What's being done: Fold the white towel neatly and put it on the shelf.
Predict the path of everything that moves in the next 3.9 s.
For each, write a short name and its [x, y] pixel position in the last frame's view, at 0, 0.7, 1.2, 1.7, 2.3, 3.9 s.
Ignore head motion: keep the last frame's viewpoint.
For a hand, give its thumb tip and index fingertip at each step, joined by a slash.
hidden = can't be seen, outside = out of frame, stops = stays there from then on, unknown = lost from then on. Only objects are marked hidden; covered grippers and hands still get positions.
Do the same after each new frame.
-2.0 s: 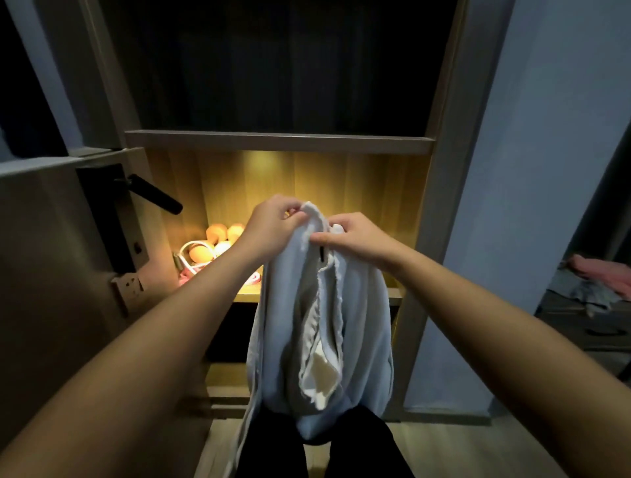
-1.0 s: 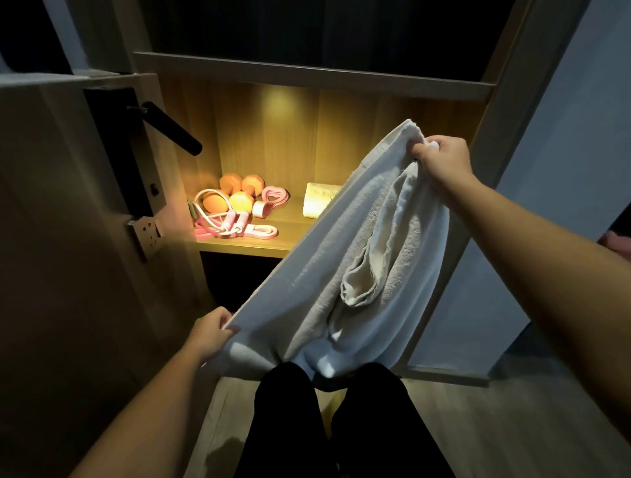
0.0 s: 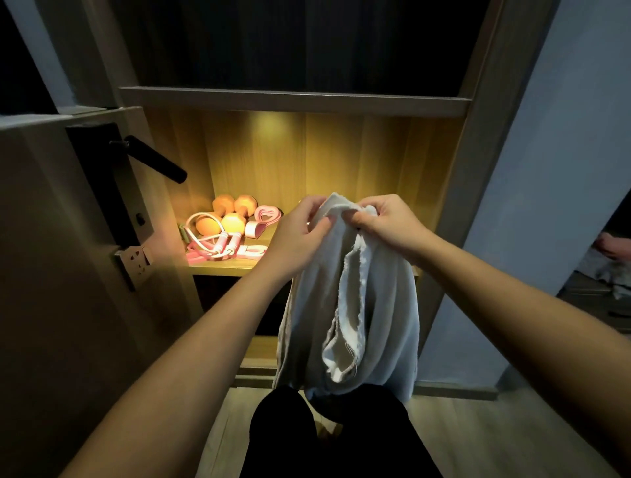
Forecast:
white towel: [348, 306] [348, 320] [343, 305] [341, 301] [334, 307] [365, 317]
left hand: [331, 215]/[334, 204] [374, 233]/[365, 245] [328, 192]/[333, 199] [324, 192]/[328, 196] [327, 203]/[333, 208] [352, 221]/[354, 225]
right hand: [345, 210]/[351, 228] [367, 214]/[358, 198] [381, 314]/[378, 307] [437, 364]/[437, 363] [431, 374]/[426, 378] [465, 457]/[451, 443]

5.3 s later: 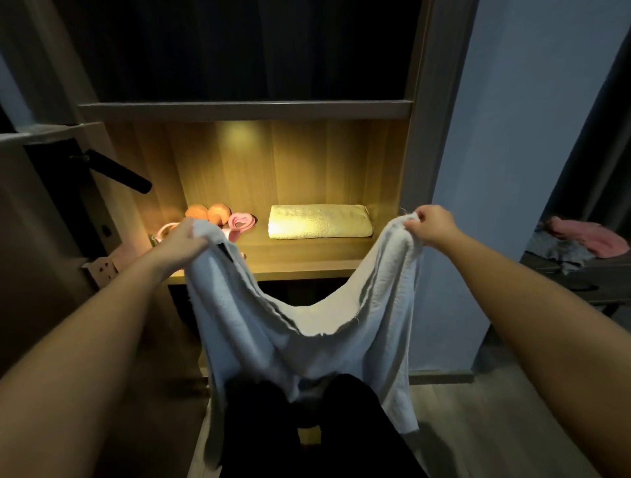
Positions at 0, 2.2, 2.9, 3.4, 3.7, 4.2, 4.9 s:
white towel: [311, 345] [297, 306] [302, 315] [304, 323] [303, 315] [307, 279] [320, 169]
left hand: [211, 240]/[209, 226] [164, 242]/[163, 241] [280, 239]/[287, 244] [297, 258]/[297, 264] [301, 253]/[309, 235] [324, 180]/[303, 194] [246, 20]/[235, 23]
right hand: [405, 220]/[409, 225] [400, 221]/[403, 227] [298, 247]/[296, 247] [306, 253]/[300, 249] [298, 248]/[291, 241] [320, 199]/[317, 191] [406, 2]/[396, 9]

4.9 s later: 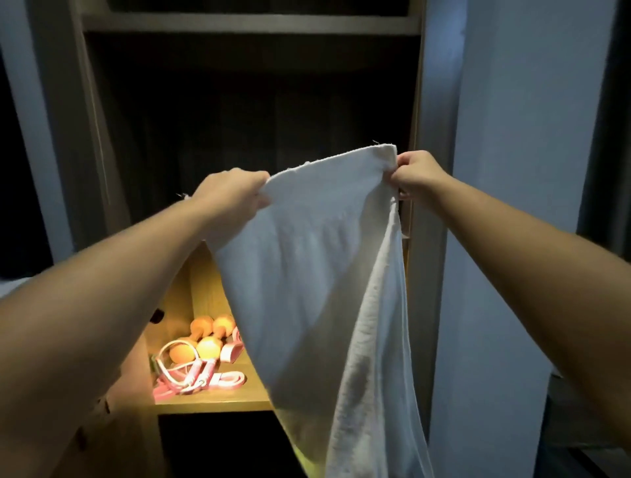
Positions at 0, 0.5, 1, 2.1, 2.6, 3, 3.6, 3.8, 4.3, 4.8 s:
white towel: [325, 310] [305, 369] outside outside outside outside outside outside outside outside
left hand: [266, 195]/[257, 198] [264, 246]/[272, 247] outside outside outside outside outside outside outside [149, 473]/[153, 461]
right hand: [394, 181]/[386, 184] [393, 217]/[381, 241] [374, 464]/outside outside outside outside outside outside outside [441, 422]/[440, 420]

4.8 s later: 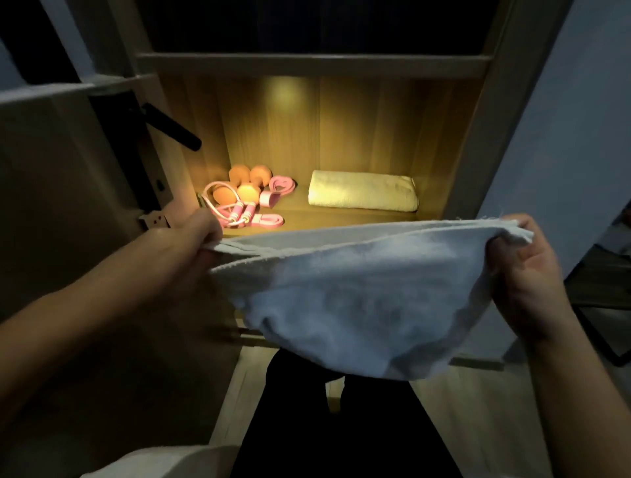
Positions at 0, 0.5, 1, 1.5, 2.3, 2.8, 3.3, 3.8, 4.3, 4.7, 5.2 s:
white towel: [365, 296] [370, 334] [354, 317] [357, 228] [375, 321] [356, 363] [354, 368] [359, 296] [366, 195] [343, 249] [351, 218]
left hand: [211, 253]/[213, 241] [240, 328]/[252, 320] [232, 314]/[243, 304] [272, 153]/[270, 146] [347, 284]/[343, 282] [334, 335]/[332, 327] [319, 352]/[326, 340] [277, 275]/[281, 265] [281, 99]/[282, 95] [260, 144]/[259, 144] [255, 102]/[258, 105]
right hand: [497, 234]/[495, 235] [492, 272]/[480, 273] [463, 272]/[457, 267] [465, 96]/[469, 104] [368, 258]/[366, 282] unknown

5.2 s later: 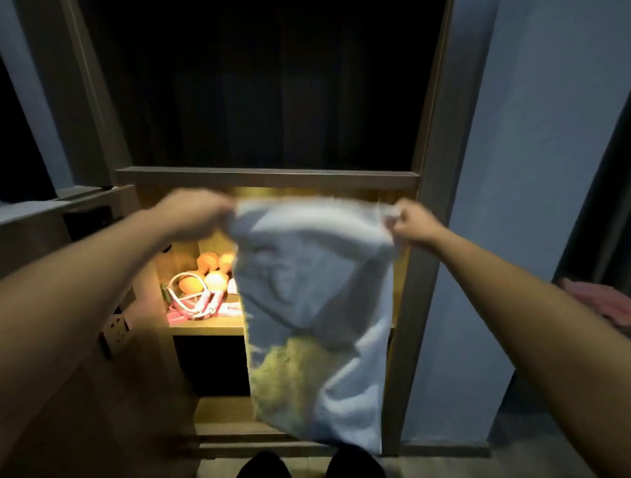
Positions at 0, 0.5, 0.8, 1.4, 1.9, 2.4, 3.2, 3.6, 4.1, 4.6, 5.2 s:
white towel: [315, 315] [303, 298] [313, 315] [307, 309] [300, 275] [310, 321] [309, 315] [311, 296] [308, 318] [308, 443] outside
left hand: [225, 215]/[228, 217] [208, 186]/[218, 192] [225, 220]/[226, 226] [224, 217]/[218, 212] [212, 161]/[216, 170] [238, 215]/[237, 222] [244, 206]/[244, 212] [243, 187]/[244, 190] [220, 231]/[223, 237] [139, 360]/[142, 358] outside
right hand: [382, 215]/[389, 215] [389, 193]/[385, 188] [380, 213]/[382, 210] [380, 190]/[383, 190] [378, 161]/[383, 163] [378, 215]/[380, 216] [380, 216]/[383, 219] [382, 193]/[389, 200] [394, 232]/[394, 236] [452, 325]/[450, 327] outside

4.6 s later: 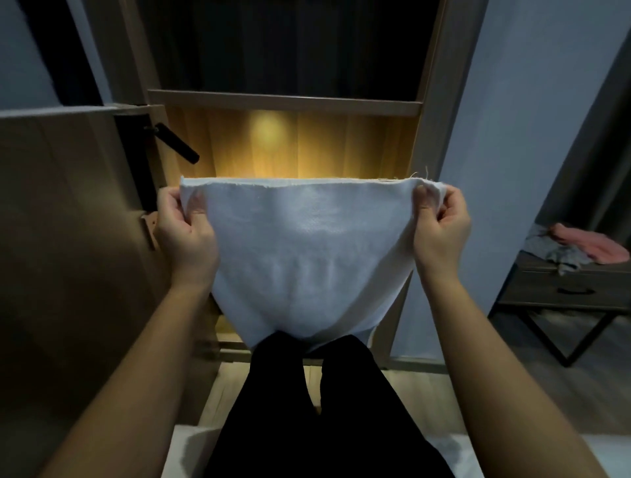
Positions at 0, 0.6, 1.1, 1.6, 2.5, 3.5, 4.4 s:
white towel: [311, 258] [327, 286] [322, 340] [322, 376] [315, 376] [312, 337] [317, 205]
left hand: [197, 187]/[196, 195] [113, 135]/[120, 156] [226, 226]/[224, 234] [253, 296]/[250, 306] [260, 306]/[257, 310] [280, 293]/[274, 307] [268, 174]/[270, 158]
right hand: [421, 183]/[421, 190] [558, 144]/[530, 157] [405, 224]/[404, 237] [372, 295]/[377, 308] [366, 311]/[366, 315] [351, 298]/[350, 310] [384, 177]/[381, 172]

